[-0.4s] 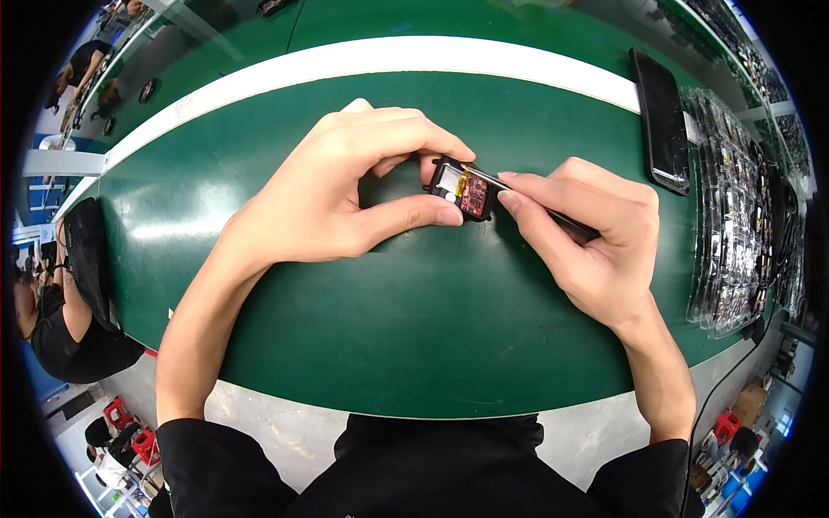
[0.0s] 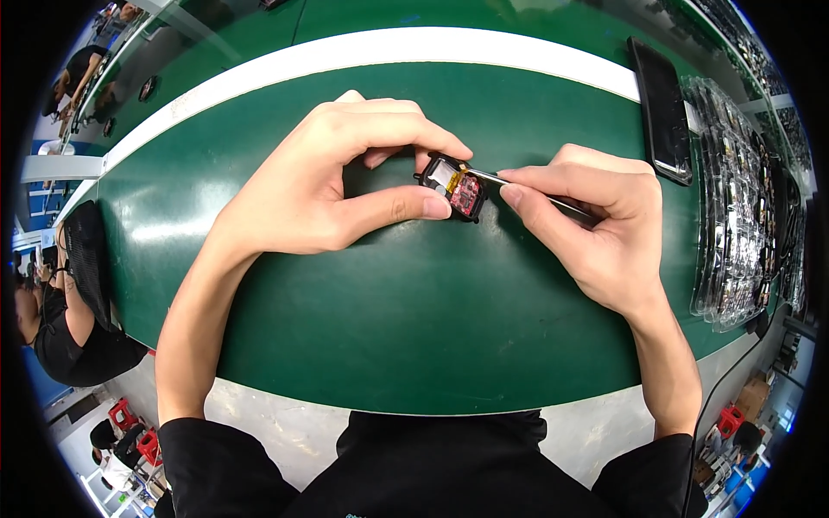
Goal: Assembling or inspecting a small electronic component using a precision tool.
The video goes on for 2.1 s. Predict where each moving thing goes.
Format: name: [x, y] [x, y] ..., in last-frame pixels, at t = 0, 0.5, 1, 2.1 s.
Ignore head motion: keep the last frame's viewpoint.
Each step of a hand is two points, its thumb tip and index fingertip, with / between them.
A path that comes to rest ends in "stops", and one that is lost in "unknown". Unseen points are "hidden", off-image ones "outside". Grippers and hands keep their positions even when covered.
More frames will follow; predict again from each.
left hand: [419, 220]/[463, 162] [422, 220]/[461, 167] [423, 222]/[453, 174] [421, 222]/[446, 172]

